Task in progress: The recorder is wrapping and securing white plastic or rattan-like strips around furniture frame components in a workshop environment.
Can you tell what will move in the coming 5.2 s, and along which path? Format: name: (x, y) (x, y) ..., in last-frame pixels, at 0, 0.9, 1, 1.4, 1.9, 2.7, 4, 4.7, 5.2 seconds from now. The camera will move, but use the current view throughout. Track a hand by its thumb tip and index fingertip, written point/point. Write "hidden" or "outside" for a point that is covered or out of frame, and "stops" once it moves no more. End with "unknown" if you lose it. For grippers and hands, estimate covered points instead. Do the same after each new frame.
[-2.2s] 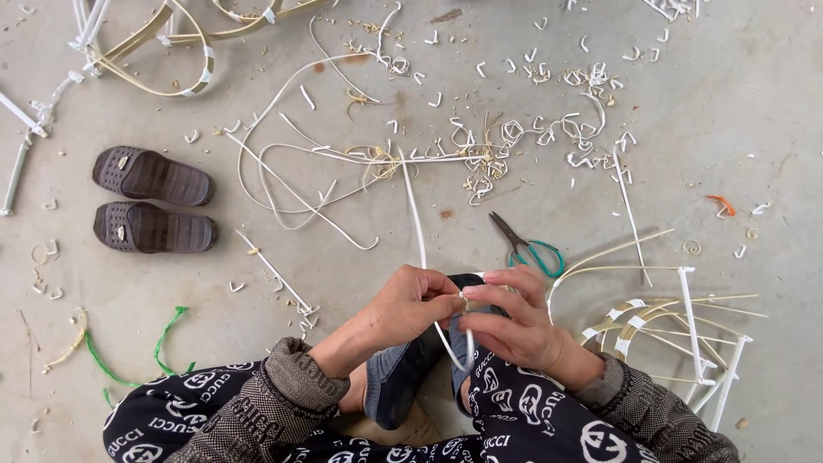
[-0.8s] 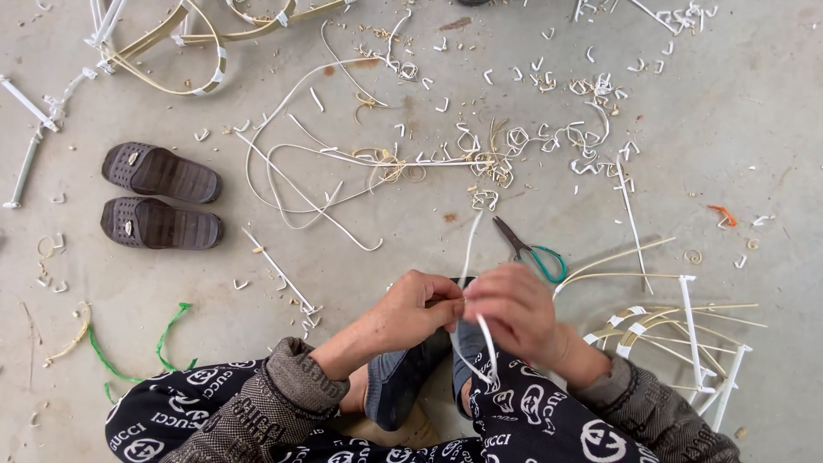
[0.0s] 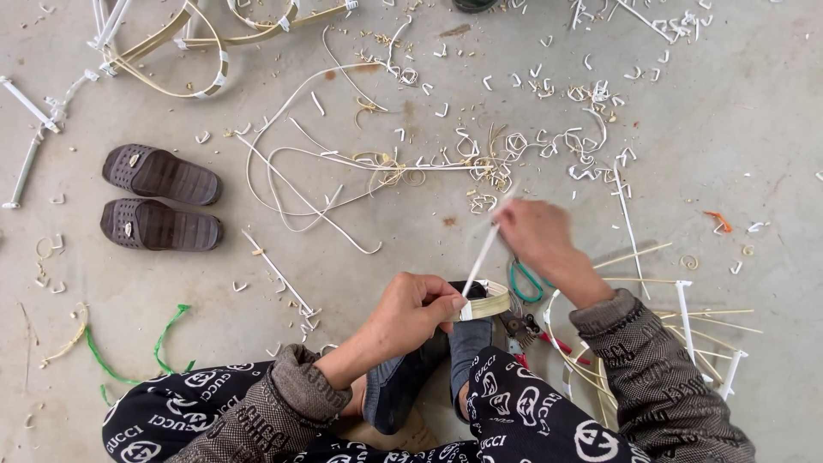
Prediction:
U-shaped bamboo frame with white crossbars: (484, 305) (487, 301) (485, 297) (469, 304) (482, 305) (464, 307) (471, 307) (484, 299) (453, 255)
white plastic binding strip: (484, 253) (485, 379) (495, 374) (427, 320) (470, 252) (486, 328) (559, 322) (482, 350) (474, 355)
left hand: (460, 299)/(458, 307) (464, 299)/(458, 307) (465, 300)/(459, 306) (452, 317)/(459, 319) (458, 301)/(458, 304) (453, 318)/(461, 317) (459, 308)/(451, 312) (466, 328)/(470, 310) (440, 301)/(442, 272)
right hand: (491, 229)/(497, 236) (468, 354)/(473, 345) (475, 343)/(478, 334) (460, 282)/(463, 281) (460, 260)/(469, 266) (454, 281)/(464, 281) (480, 298)/(490, 297) (517, 248)/(515, 252) (462, 299)/(454, 293)

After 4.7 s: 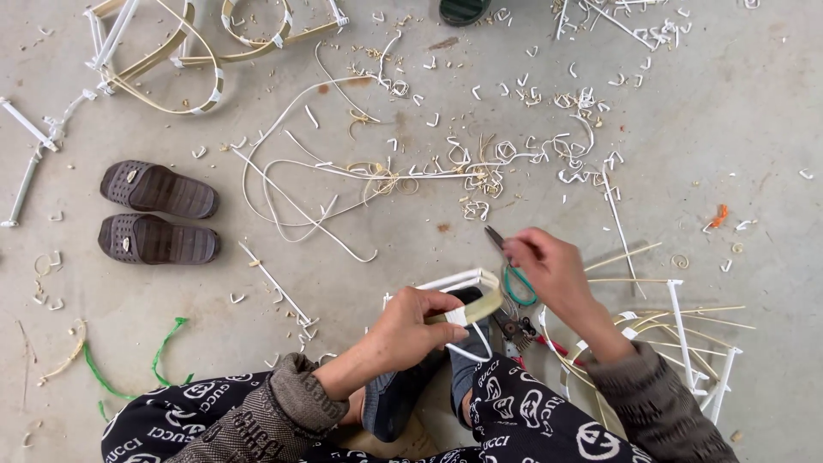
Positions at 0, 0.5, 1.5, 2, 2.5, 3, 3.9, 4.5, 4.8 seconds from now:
U-shaped bamboo frame with white crossbars: (476, 306) (445, 264) (438, 254) (439, 286) (480, 308) (439, 289) (372, 329) (381, 339) (385, 338)
white plastic binding strip: (476, 356) (467, 360) (430, 299) (432, 321) (465, 407) (511, 229) (443, 297) (453, 307) (450, 308)
left hand: (459, 335)/(463, 318) (433, 308)/(434, 280) (419, 299)/(415, 290) (412, 312)/(407, 314) (448, 420)/(431, 407) (431, 330)/(426, 321) (369, 342)/(376, 314) (390, 358)/(396, 332) (399, 359)/(402, 334)
right hand: (507, 256)/(505, 260) (454, 306)/(447, 300) (467, 316)/(447, 303) (466, 332)/(449, 314) (458, 394)/(450, 392) (438, 344)/(442, 330) (498, 279)/(498, 267) (430, 307)/(425, 301) (422, 320)/(419, 318)

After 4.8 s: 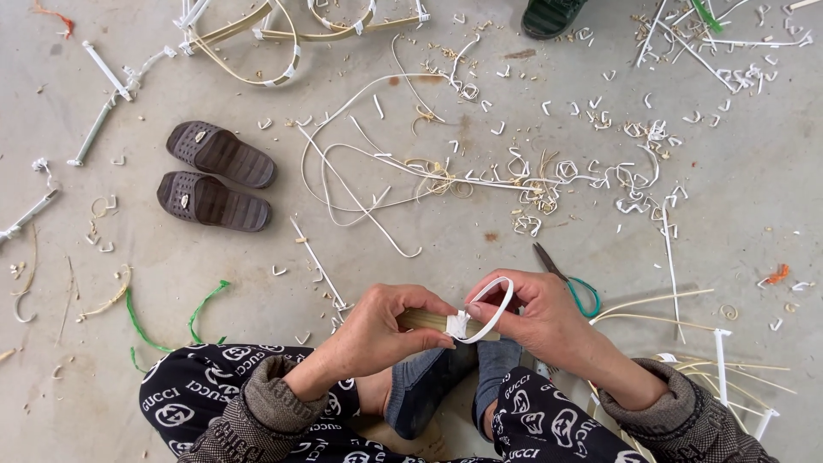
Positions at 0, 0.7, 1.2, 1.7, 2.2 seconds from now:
white plastic binding strip: (504, 304) (502, 327) (507, 336) (511, 334) (515, 296)
right hand: (474, 310)/(470, 308) (476, 325)/(470, 316) (476, 326)/(468, 315) (477, 328)/(468, 321) (498, 277)/(495, 273)

